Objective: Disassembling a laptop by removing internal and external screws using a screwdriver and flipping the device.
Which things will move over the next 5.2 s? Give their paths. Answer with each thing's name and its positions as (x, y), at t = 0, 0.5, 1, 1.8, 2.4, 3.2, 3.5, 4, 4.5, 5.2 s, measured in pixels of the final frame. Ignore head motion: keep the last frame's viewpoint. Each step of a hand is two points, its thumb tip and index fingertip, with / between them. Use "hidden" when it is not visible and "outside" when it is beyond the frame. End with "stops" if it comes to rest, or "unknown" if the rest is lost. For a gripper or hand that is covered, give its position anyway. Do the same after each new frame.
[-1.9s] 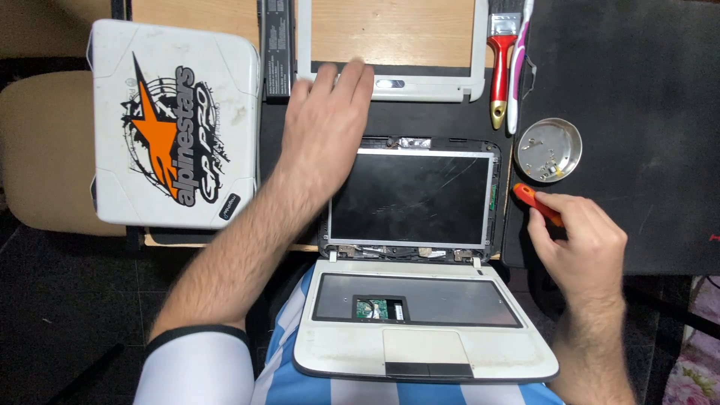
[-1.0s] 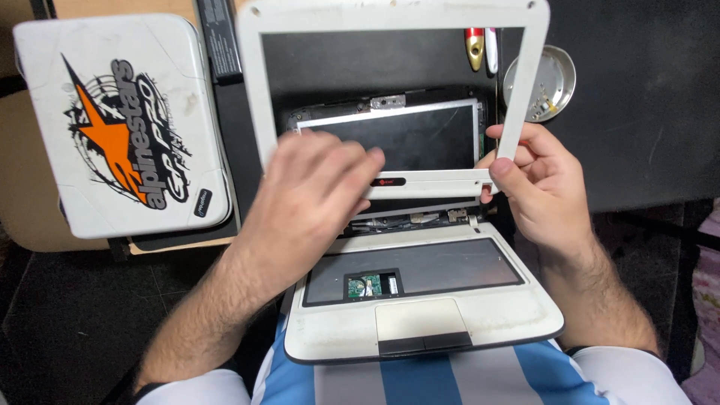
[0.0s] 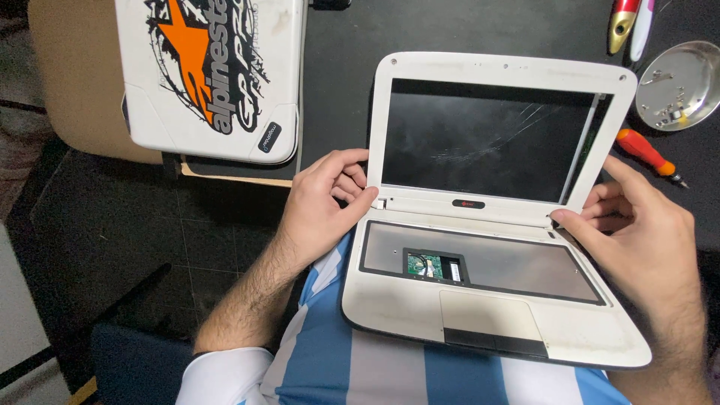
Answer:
white netbook laptop: (465, 239) (464, 237) (465, 247) (467, 239) (463, 217) stops
white screen bezel: (468, 205) (465, 201) (468, 210) (470, 199) (464, 172) (466, 172) (467, 170) (463, 168) (467, 171) (467, 173)
left hand: (372, 191)/(370, 160) (369, 189)/(369, 156) (366, 194)/(376, 174) (366, 182)/(372, 141) (402, 174)/(354, 117) (366, 171)/(370, 138) (362, 167)/(371, 134) (367, 146)/(373, 144) (363, 128)/(375, 98) (365, 71)/(382, 32)
right hand: (558, 218)/(584, 159) (553, 216)/(593, 155) (571, 222)/(578, 191) (587, 210)/(604, 157) (528, 185)/(715, 67) (567, 187)/(653, 103) (577, 184)/(603, 140) (589, 157)/(596, 130) (619, 133)/(610, 110) (644, 109)/(632, 81)

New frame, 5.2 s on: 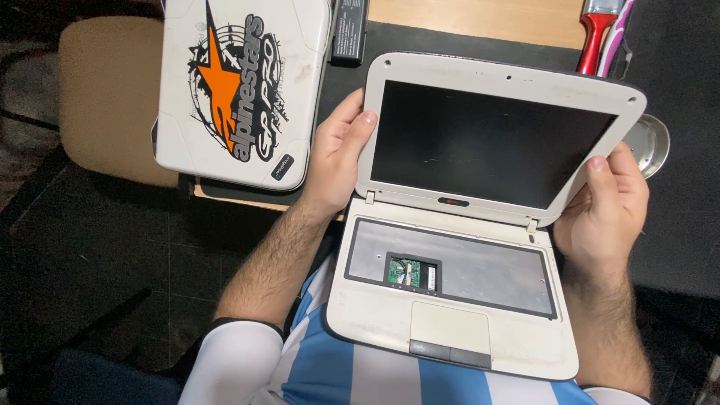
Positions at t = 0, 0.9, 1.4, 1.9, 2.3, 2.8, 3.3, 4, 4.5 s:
white netbook laptop: (450, 234) (454, 234) (454, 235) (454, 247) (462, 252) (464, 254) (472, 257) (462, 242) (454, 242)
white screen bezel: (453, 202) (458, 200) (458, 204) (458, 215) (465, 219) (468, 217) (480, 218) (465, 210) (458, 211)
left hand: (372, 112)/(387, 84) (382, 64)/(410, 49) (367, 108)/(398, 95) (355, 181)/(391, 161) (437, 171)/(425, 156) (470, 168)/(449, 166) (503, 167)/(474, 168) (417, 165)/(395, 149) (347, 153)/(393, 137)
right hand: (595, 158)/(585, 136) (627, 105)/(609, 76) (656, 158)/(625, 130) (665, 237)/(631, 204) (609, 203)/(618, 190) (596, 187)/(610, 188) (591, 185)/(608, 184) (608, 201)/(602, 182) (672, 205)/(606, 165)

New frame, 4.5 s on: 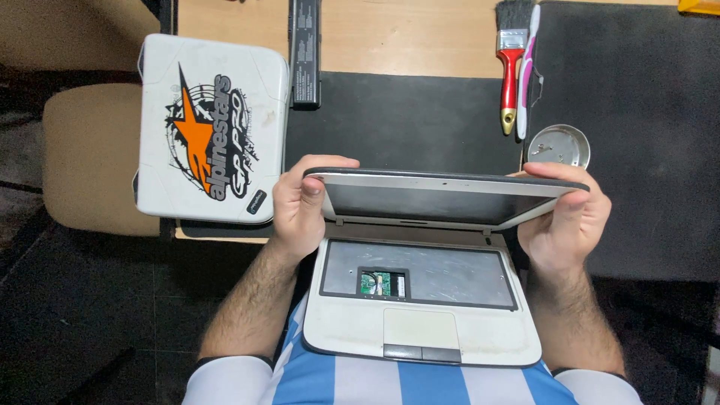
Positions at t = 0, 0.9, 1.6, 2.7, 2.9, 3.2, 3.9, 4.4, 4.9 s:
white netbook laptop: (414, 250) (415, 249) (420, 246) (416, 276) (418, 270) (415, 266) stops
white screen bezel: (414, 223) (413, 224) (418, 221) (417, 246) (419, 242) (416, 241) (421, 239) stops
red and orange screwdriver: (544, 195) (544, 195) (544, 195) (544, 195) (544, 195) (546, 196) (627, 148) (614, 141) (631, 137)
left hand: (308, 181)/(351, 165) (375, 179)/(368, 174) (321, 175)/(356, 151) (332, 220)/(316, 177) (337, 216)/(332, 171) (364, 188)/(351, 147) (402, 266)/(381, 152) (366, 156)/(365, 141) (347, 162)/(357, 134)
right hand: (581, 195)/(533, 170) (550, 198)/(550, 182) (540, 195)/(540, 181) (508, 232)/(527, 175) (507, 226)/(515, 183) (543, 207)/(554, 188) (613, 145)/(641, 135) (603, 141)/(629, 127) (618, 132)/(651, 124)

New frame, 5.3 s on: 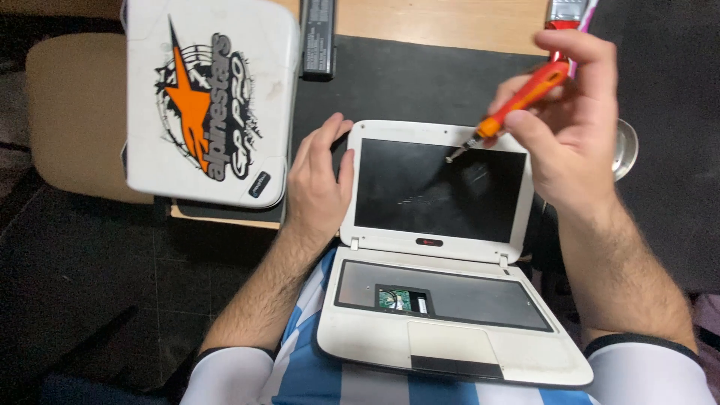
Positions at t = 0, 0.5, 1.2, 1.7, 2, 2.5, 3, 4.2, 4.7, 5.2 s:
red and orange screwdriver: (518, 104) (391, 76) (393, 73) (393, 75) (385, 83) (347, 118) (357, 103) (360, 111) (370, 99) (354, 106)
small screw: (449, 160) (361, 127) (362, 126) (362, 125) (362, 124) hidden hidden hidden hidden hidden
left hand: (348, 146)/(337, 117) (343, 147)/(347, 127) (341, 144)/(361, 129) (346, 145)/(362, 131) (345, 148)/(361, 130) (354, 149)/(362, 136) (353, 150)/(364, 138) stops
right hand: (505, 109)/(544, 45) (394, 83)/(388, 47) (394, 81)/(389, 48) (393, 84)/(391, 47) (390, 91)/(379, 53) (346, 116)/(331, 90) (352, 114)/(348, 86) (361, 114)/(363, 93) (366, 103)/(379, 79) (361, 109)/(355, 88)

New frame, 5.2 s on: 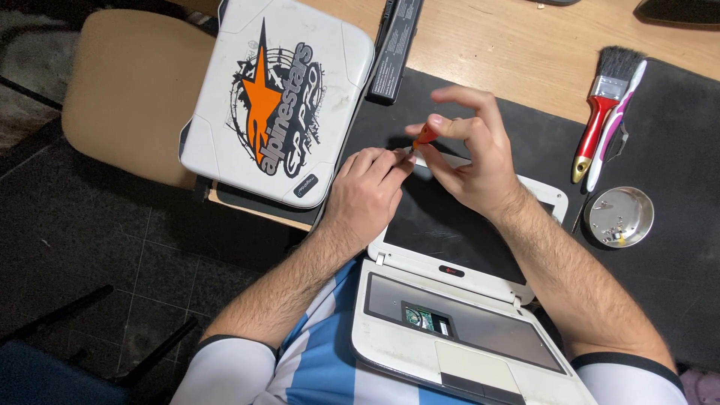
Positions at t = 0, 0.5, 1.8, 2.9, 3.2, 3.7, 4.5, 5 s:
red and orange screwdriver: (426, 134) (433, 134) (430, 139) (431, 135) (436, 136) (426, 137) (636, 186) (708, 223)
left hand: (400, 174)/(409, 167) (402, 175)/(406, 171) (400, 175)/(405, 171) (400, 175)/(406, 171) (401, 174)/(406, 171) (400, 174)/(408, 168) (458, 199)/(489, 180) (545, 195)/(556, 194)
right hand: (423, 138)/(431, 118) (418, 136)/(443, 119) (420, 140)/(441, 125) (420, 138)/(440, 119) (422, 139)/(445, 122) (418, 142)/(428, 123) (604, 184)/(681, 173) (684, 215)/outside

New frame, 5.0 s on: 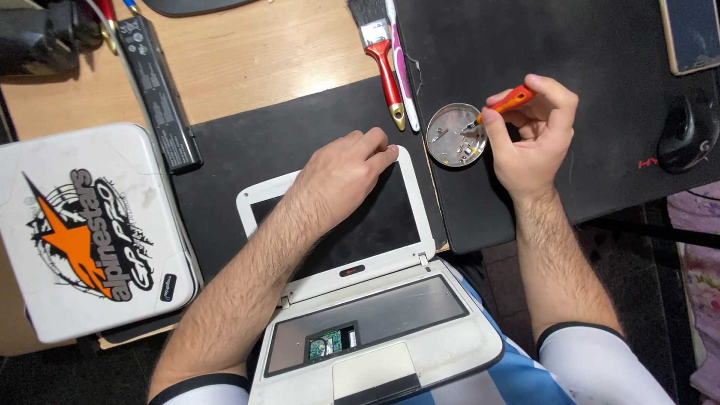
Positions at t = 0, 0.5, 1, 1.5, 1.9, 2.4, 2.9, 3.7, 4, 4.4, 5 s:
red and orange screwdriver: (504, 105) (502, 103) (491, 117) (462, 133) (472, 134) (534, 105) (515, 109) (498, 107) (432, 103) (425, 114) (427, 123)
small screw: hidden hidden hidden hidden hidden hidden hidden (438, 134) (385, 144) (390, 147) (394, 148)
left hand: (380, 157)/(388, 150) (374, 163)/(387, 158) (404, 174)/(397, 159) (414, 177)/(409, 174) (413, 177)/(419, 172) (426, 164)/(422, 162) (390, 153)/(393, 141) (386, 157)/(390, 149) (395, 155)/(392, 135) (393, 150)/(389, 151) (397, 154)/(390, 155)
right hand: (488, 107)/(527, 82) (487, 106)/(525, 80) (479, 127)/(520, 88) (450, 143)/(489, 111) (458, 145)/(502, 113) (518, 102)/(572, 85) (498, 107)/(541, 89) (483, 105)/(530, 86) (415, 106)/(453, 75) (409, 120)/(445, 90) (410, 130)/(449, 104)

